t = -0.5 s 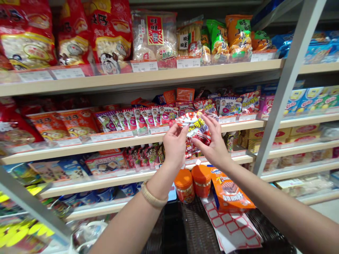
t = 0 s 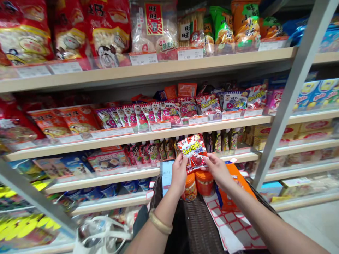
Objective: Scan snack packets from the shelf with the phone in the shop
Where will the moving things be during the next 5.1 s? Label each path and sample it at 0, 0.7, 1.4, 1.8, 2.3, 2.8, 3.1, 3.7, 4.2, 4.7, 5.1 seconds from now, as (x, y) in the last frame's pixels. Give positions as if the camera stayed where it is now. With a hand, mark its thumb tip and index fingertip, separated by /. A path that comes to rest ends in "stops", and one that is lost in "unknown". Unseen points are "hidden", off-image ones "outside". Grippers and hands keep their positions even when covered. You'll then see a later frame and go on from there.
red and white QQ cola gummy packet: (193, 152) (193, 152) (194, 152) (195, 153) (194, 154) (195, 154) (195, 154) (198, 152) (198, 158) (188, 152) (187, 152)
left hand: (189, 152)/(189, 150) (198, 163)/(191, 152) (198, 164)/(187, 149) (198, 163)/(182, 147) (197, 164)/(184, 147) (196, 164)/(183, 146) (195, 165)/(183, 147) (197, 164)/(186, 147) (201, 167)/(197, 154) (180, 154)/(189, 155) (178, 154)/(188, 154)
right hand: (202, 155)/(201, 156) (201, 162)/(199, 156) (201, 163)/(200, 158) (201, 164)/(206, 148) (201, 165)/(201, 150) (201, 165)/(201, 150) (201, 165)/(202, 150) (202, 162)/(203, 158) (198, 170)/(199, 160) (194, 180)/(186, 171) (197, 176)/(188, 166)

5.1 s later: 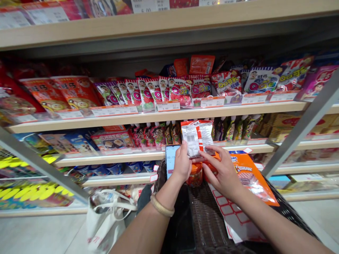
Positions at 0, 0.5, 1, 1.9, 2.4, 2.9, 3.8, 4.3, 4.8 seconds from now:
red and white QQ cola gummy packet: (197, 137) (198, 138) (199, 138) (202, 139) (202, 139) (203, 139) (205, 140) (203, 139) (213, 133)
left hand: (186, 138)/(196, 139) (187, 139)/(196, 140) (188, 139)/(197, 141) (190, 141)/(200, 143) (189, 142)/(201, 143) (190, 142)/(201, 145) (191, 143)/(203, 146) (190, 142)/(200, 143) unknown
right hand: (205, 164)/(198, 152) (206, 164)/(198, 152) (206, 163)/(199, 152) (206, 164)/(199, 150) (206, 164)/(198, 150) (204, 164)/(197, 151) (204, 164)/(196, 151) (206, 164)/(198, 150) (207, 159)/(214, 136)

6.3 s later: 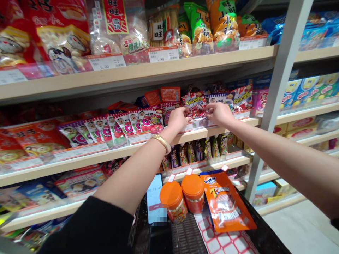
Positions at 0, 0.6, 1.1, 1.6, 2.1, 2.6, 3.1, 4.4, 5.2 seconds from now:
pink-red QQ gummy packet: (151, 121) (151, 121) (151, 121) (151, 121) (151, 121) (157, 122) (154, 123) (184, 167) (186, 169)
left hand: (190, 120)/(189, 115) (189, 119)/(190, 114) (190, 118)/(191, 117) (190, 119)/(190, 117) (189, 117)/(191, 117) (151, 124)/(158, 117) (143, 133)/(149, 124) (181, 178)/(174, 159) (184, 180)/(176, 160)
right hand: (206, 115)/(203, 111) (206, 115)/(203, 111) (209, 114)/(204, 114) (209, 114)/(203, 111) (209, 115)/(209, 117) (181, 123)/(177, 124) (159, 130)/(158, 126) (184, 180)/(186, 163) (187, 181)/(191, 158)

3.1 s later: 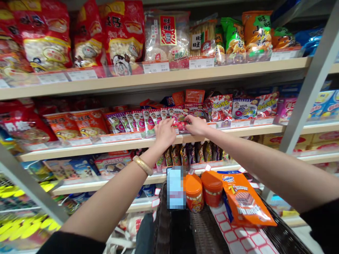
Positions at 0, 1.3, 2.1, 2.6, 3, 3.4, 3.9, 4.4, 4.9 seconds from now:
pink-red QQ gummy packet: (179, 119) (204, 161) (206, 163) (206, 165) (212, 160) (214, 157) (198, 159) stops
left hand: (171, 127)/(176, 120) (204, 169)/(196, 153) (207, 171)/(198, 154) (201, 167)/(197, 155) (202, 171)/(201, 159) (212, 176)/(206, 160) (199, 166)/(204, 165) (189, 159)/(199, 161) (190, 159)/(199, 161)
right hand: (185, 126)/(183, 122) (206, 172)/(208, 157) (209, 172)/(212, 153) (210, 171)/(212, 154) (212, 168)/(216, 159) (211, 171)/(216, 166) (202, 185)/(198, 171) (204, 187)/(197, 181) (204, 187)/(197, 181)

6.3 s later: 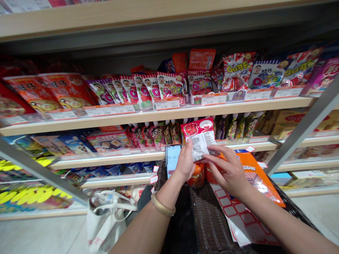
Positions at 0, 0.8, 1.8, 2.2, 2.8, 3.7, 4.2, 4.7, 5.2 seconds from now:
pink-red QQ gummy packet: (199, 138) (221, 116) (201, 80) (200, 81) (202, 83) stops
pink-red QQ gummy packet: (171, 87) (171, 87) (171, 87) (171, 87) (172, 88) (197, 86) (209, 139) (207, 140) (207, 141)
left hand: (192, 136)/(202, 140) (220, 137)/(222, 117) (193, 90)/(196, 89) (193, 92)/(193, 92) (164, 91)/(165, 80) (185, 99)/(184, 68) (206, 145)/(198, 131) (209, 149)/(197, 132) (207, 151)/(195, 131)
right hand: (211, 162)/(201, 156) (217, 148)/(222, 126) (212, 88)/(207, 88) (207, 89)/(208, 96) (190, 92)/(186, 90) (208, 106)/(208, 81) (213, 147)/(214, 129) (212, 151)/(215, 131) (213, 150)/(215, 131)

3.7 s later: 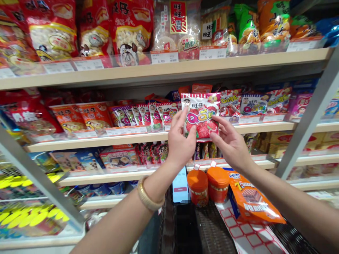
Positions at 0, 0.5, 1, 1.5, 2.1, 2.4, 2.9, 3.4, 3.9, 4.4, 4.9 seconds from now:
pink-red QQ gummy packet: (201, 116) (212, 157) (210, 158) (210, 158) (212, 158) (212, 158) (219, 155) (224, 157) (207, 156) (204, 156) (204, 156)
left hand: (192, 126)/(191, 106) (210, 162)/(202, 149) (213, 166)/(200, 150) (211, 168)/(199, 150) (211, 170)/(201, 150) (209, 171)/(201, 149) (208, 169)/(208, 157) (214, 168)/(214, 157) (207, 162)/(210, 162) (194, 155)/(205, 157) (195, 155)/(205, 157)
right hand: (210, 132)/(208, 113) (216, 164)/(216, 148) (215, 168)/(216, 150) (216, 167)/(217, 150) (216, 168)/(218, 150) (216, 168)/(216, 155) (217, 166)/(224, 161) (214, 171)/(219, 162) (211, 180)/(206, 164) (213, 182)/(204, 169) (211, 184)/(202, 175)

